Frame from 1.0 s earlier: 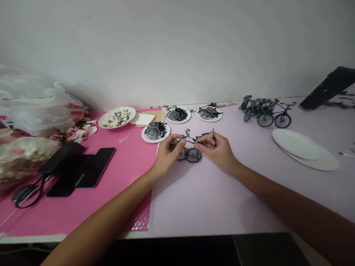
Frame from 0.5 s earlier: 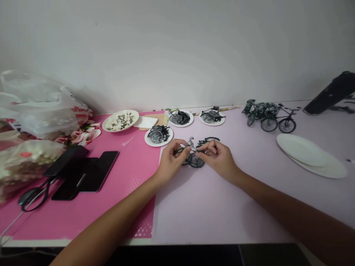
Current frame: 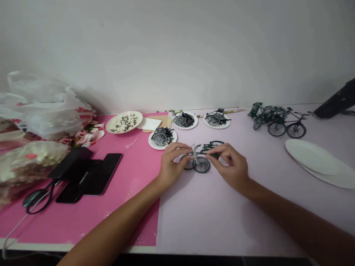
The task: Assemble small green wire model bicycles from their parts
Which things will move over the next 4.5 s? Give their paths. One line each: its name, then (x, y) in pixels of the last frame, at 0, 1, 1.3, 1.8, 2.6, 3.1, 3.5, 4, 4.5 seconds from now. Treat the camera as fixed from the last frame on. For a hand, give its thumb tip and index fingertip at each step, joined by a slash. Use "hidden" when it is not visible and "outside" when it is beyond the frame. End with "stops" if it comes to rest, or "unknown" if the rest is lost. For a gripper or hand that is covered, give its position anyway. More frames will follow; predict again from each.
partly assembled green model bicycle: (196, 160) (201, 164) (203, 165) (202, 164) (197, 161) stops
small green-handled screwdriver: (211, 154) (215, 170) (216, 170) (214, 170) (209, 158) (209, 155) (211, 151) (221, 151) (221, 152)
left hand: (194, 154)/(194, 154) (198, 161)/(199, 162) (198, 161)/(199, 162) (197, 160)/(198, 161) (191, 154)/(193, 151) (190, 156)/(193, 151) (194, 152)/(192, 151) (197, 150)/(191, 150) (196, 148)/(192, 151)
right hand: (209, 157)/(228, 167) (200, 172)/(222, 172) (200, 172)/(223, 172) (200, 171)/(221, 171) (206, 157)/(211, 156) (208, 155)/(212, 158) (208, 153)/(220, 156) (205, 154)/(217, 159) (206, 155)/(218, 160)

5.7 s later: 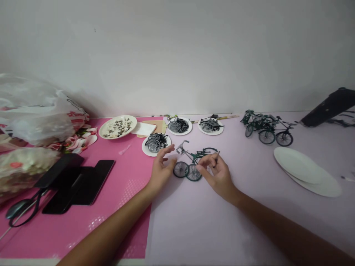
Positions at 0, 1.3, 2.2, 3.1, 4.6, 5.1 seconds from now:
partly assembled green model bicycle: (187, 164) (186, 167) (186, 165) (186, 165) (182, 159) (182, 159)
small green-handled screwdriver: (216, 158) (206, 162) (222, 149) (224, 149) (215, 144) (222, 145)
left hand: (177, 158)/(175, 147) (181, 165)/(181, 165) (176, 161)/(177, 157) (176, 155)/(176, 158) (191, 176)/(192, 170) (191, 175)/(194, 174)
right hand: (199, 166)/(213, 168) (195, 167)/(207, 172) (209, 151)/(219, 154) (213, 147)/(220, 154) (214, 151)/(217, 152) (211, 148)/(220, 149)

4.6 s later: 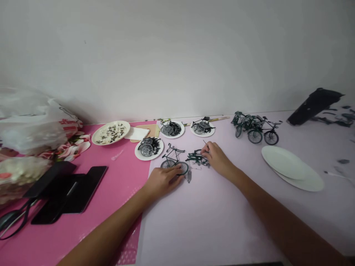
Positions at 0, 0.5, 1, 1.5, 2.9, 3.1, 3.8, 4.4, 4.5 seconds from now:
small green-handled screwdriver: (206, 146) (213, 146) (223, 147) (226, 146) hidden (224, 148) (219, 147) (214, 149) (215, 148)
left hand: (182, 178)/(183, 172) (182, 177)/(185, 176) (192, 193)/(189, 192) (193, 188)/(193, 187) (184, 177)/(184, 168) (183, 178)/(185, 171) (188, 186)/(190, 184) (190, 189)/(192, 186) (190, 189)/(192, 187)
right hand: (205, 153)/(208, 153) (202, 149)/(210, 150) (210, 144)/(220, 146) (211, 145)/(225, 145) unknown

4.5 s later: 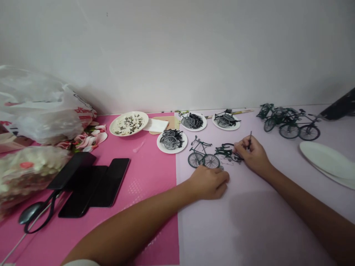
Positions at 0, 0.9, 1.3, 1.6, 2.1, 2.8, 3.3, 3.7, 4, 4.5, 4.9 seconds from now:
small green-handled screwdriver: (250, 141) (246, 144) (245, 145) (242, 147) (250, 144) (255, 141) (252, 141) (244, 145) (239, 145) (239, 146) (244, 145)
left hand: (223, 185)/(224, 183) (222, 192)/(221, 194) (221, 191)/(221, 193) (222, 191)/(221, 192) (224, 189)/(222, 190) (223, 188)/(222, 190) (222, 188)/(221, 190) (223, 188)/(222, 189) stops
right hand: (234, 143)/(246, 147) (230, 147)/(245, 150) (226, 152)/(244, 151) (224, 155)/(243, 153) (229, 148)/(247, 150) (236, 143)/(252, 148) (238, 144)/(250, 148) (228, 150)/(233, 151) (226, 153)/(231, 152) (226, 152)/(232, 151) (229, 149)/(240, 152)

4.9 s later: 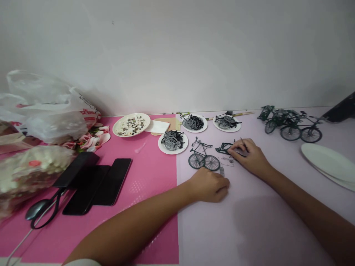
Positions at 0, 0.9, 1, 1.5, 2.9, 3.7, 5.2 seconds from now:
small green-handled screwdriver: (244, 146) (239, 152) (239, 153) (270, 138) (262, 139) (266, 141) (251, 147)
curved green mudguard piece: hidden (235, 142) (235, 142) (235, 142) (241, 141) (244, 139) (234, 149)
left hand: (225, 190)/(223, 190) (231, 201)/(224, 201) (230, 200)/(224, 200) (230, 200)/(226, 199) (213, 166)/(215, 158) (207, 154)/(199, 146) (209, 154)/(207, 154)
right hand: (229, 150)/(241, 153) (225, 155)/(239, 158) (227, 153)/(240, 156) (246, 143)/(267, 146) (244, 143)/(258, 146) (246, 140)/(260, 144) (235, 147)/(248, 153)

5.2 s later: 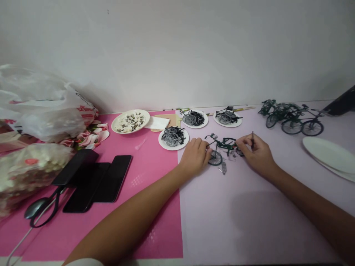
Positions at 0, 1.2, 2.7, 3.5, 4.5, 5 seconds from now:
small green-handled screwdriver: (252, 141) (248, 145) (237, 144) (239, 149) (243, 154) (238, 152)
curved green mudguard piece: (236, 143) (226, 148) hidden hidden hidden hidden
left hand: (211, 149)/(208, 149) (215, 154)/(212, 156) (219, 157)/(211, 149) (202, 154)/(201, 151) stops
right hand: (236, 141)/(249, 147) (228, 148)/(246, 154) (219, 147)/(234, 152) (229, 151)/(236, 152) (233, 158)/(244, 156) (230, 157)/(236, 157)

